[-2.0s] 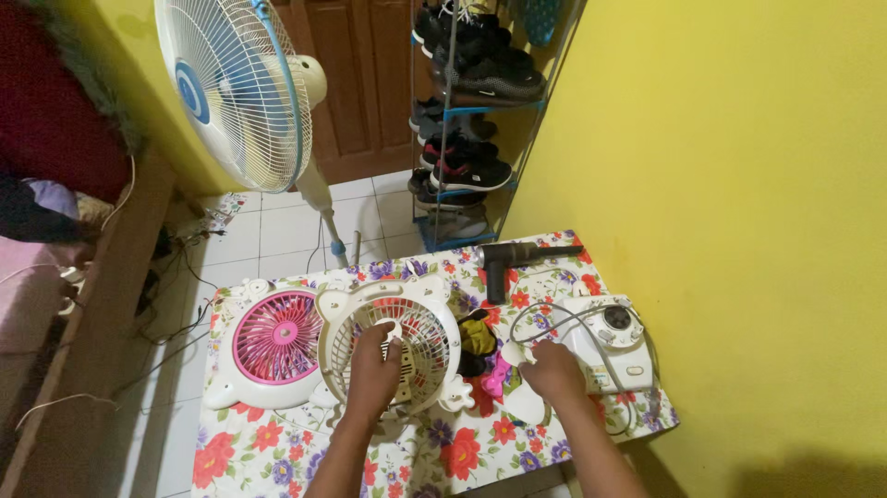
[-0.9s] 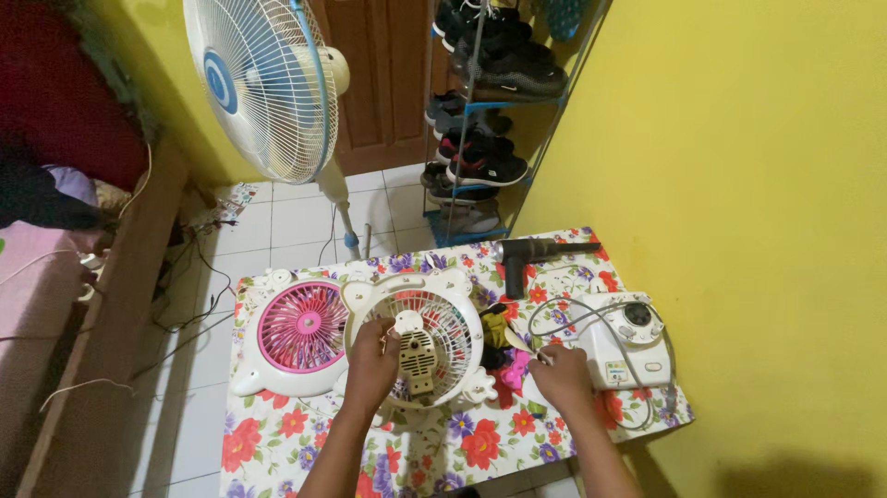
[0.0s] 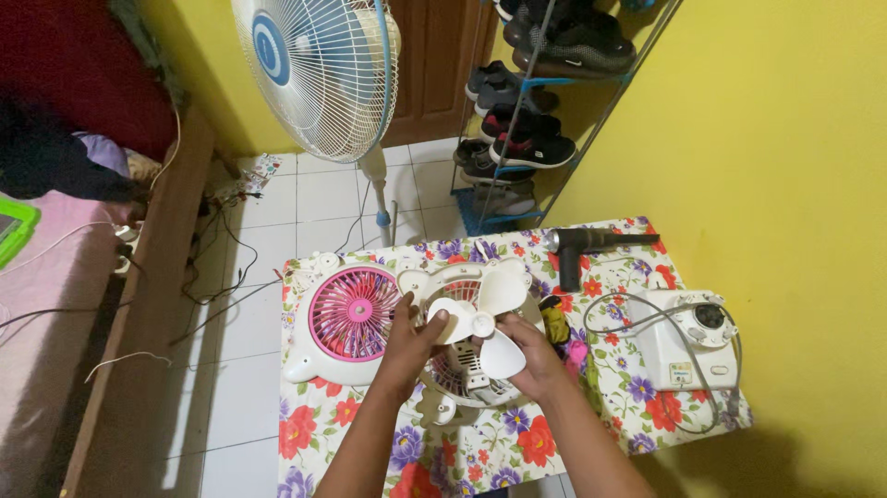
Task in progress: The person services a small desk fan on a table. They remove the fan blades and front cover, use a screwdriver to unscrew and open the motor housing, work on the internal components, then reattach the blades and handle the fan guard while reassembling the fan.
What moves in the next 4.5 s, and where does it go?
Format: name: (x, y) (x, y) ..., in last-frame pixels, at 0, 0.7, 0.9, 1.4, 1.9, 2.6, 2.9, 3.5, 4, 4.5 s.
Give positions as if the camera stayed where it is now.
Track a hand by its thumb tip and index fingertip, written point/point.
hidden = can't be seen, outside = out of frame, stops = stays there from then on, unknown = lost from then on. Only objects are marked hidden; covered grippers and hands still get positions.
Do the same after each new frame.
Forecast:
left hand: (439, 317)/(419, 297) (433, 341)/(424, 317) (435, 342)/(421, 316) (442, 343)/(434, 316) (445, 350)/(435, 323) (439, 346)/(421, 316) (441, 347)/(422, 316) (442, 346)/(424, 317) (444, 349)/(426, 318) (439, 344)/(422, 318)
right hand: (498, 323)/(492, 321) (469, 322)/(477, 334) (470, 321)/(480, 331) (475, 318)/(488, 325) (473, 323)/(487, 332) (470, 322)/(488, 316) (472, 324)/(484, 320) (473, 324)/(484, 322) (473, 325)/(489, 325) (470, 328)/(480, 327)

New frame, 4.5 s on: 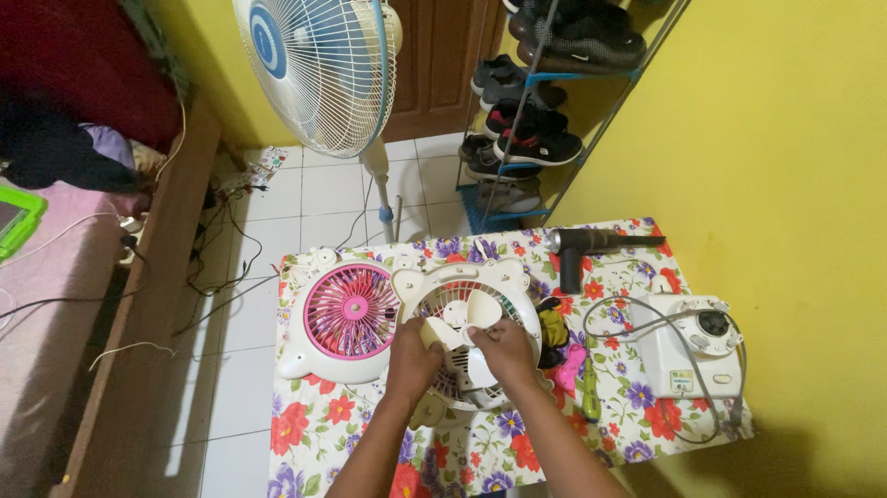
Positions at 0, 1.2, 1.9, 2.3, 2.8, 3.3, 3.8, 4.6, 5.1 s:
left hand: (436, 343)/(421, 317) (466, 343)/(431, 319) (409, 318)/(403, 306) (398, 330)/(392, 321) (393, 333)/(387, 323) (395, 331)/(387, 320) (356, 325)/(349, 318) (332, 320)/(317, 320) (335, 307)/(340, 312)
right hand: (468, 327)/(478, 327) (462, 328)/(472, 336) (495, 347)/(490, 345) (495, 331)/(486, 297) (487, 324)/(480, 299) (502, 304)/(499, 306) (468, 304)/(459, 298) (371, 338)/(383, 298) (380, 347)/(401, 299)

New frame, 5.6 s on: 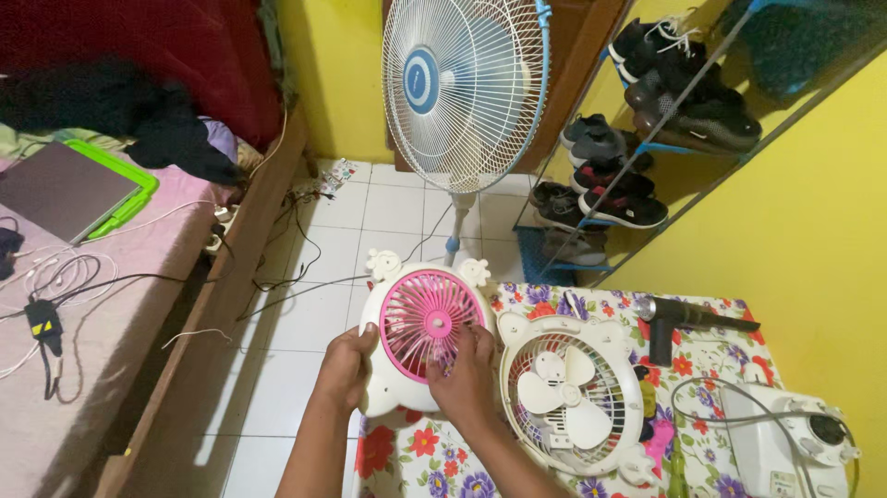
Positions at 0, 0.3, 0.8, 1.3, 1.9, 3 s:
white fan front cover frame: (425, 332) (412, 328) (412, 329) (408, 323) (404, 327) (342, 325)
left hand: (376, 325)/(387, 326) (361, 323)/(373, 316) (372, 326)/(387, 318) (389, 326)/(398, 316) (397, 332)/(405, 316) (294, 336)/(307, 328)
right hand: (433, 364)/(461, 326) (430, 357)/(451, 327) (417, 351)/(445, 339) (395, 373)/(450, 310) (409, 374)/(441, 316) (461, 342)/(459, 300)

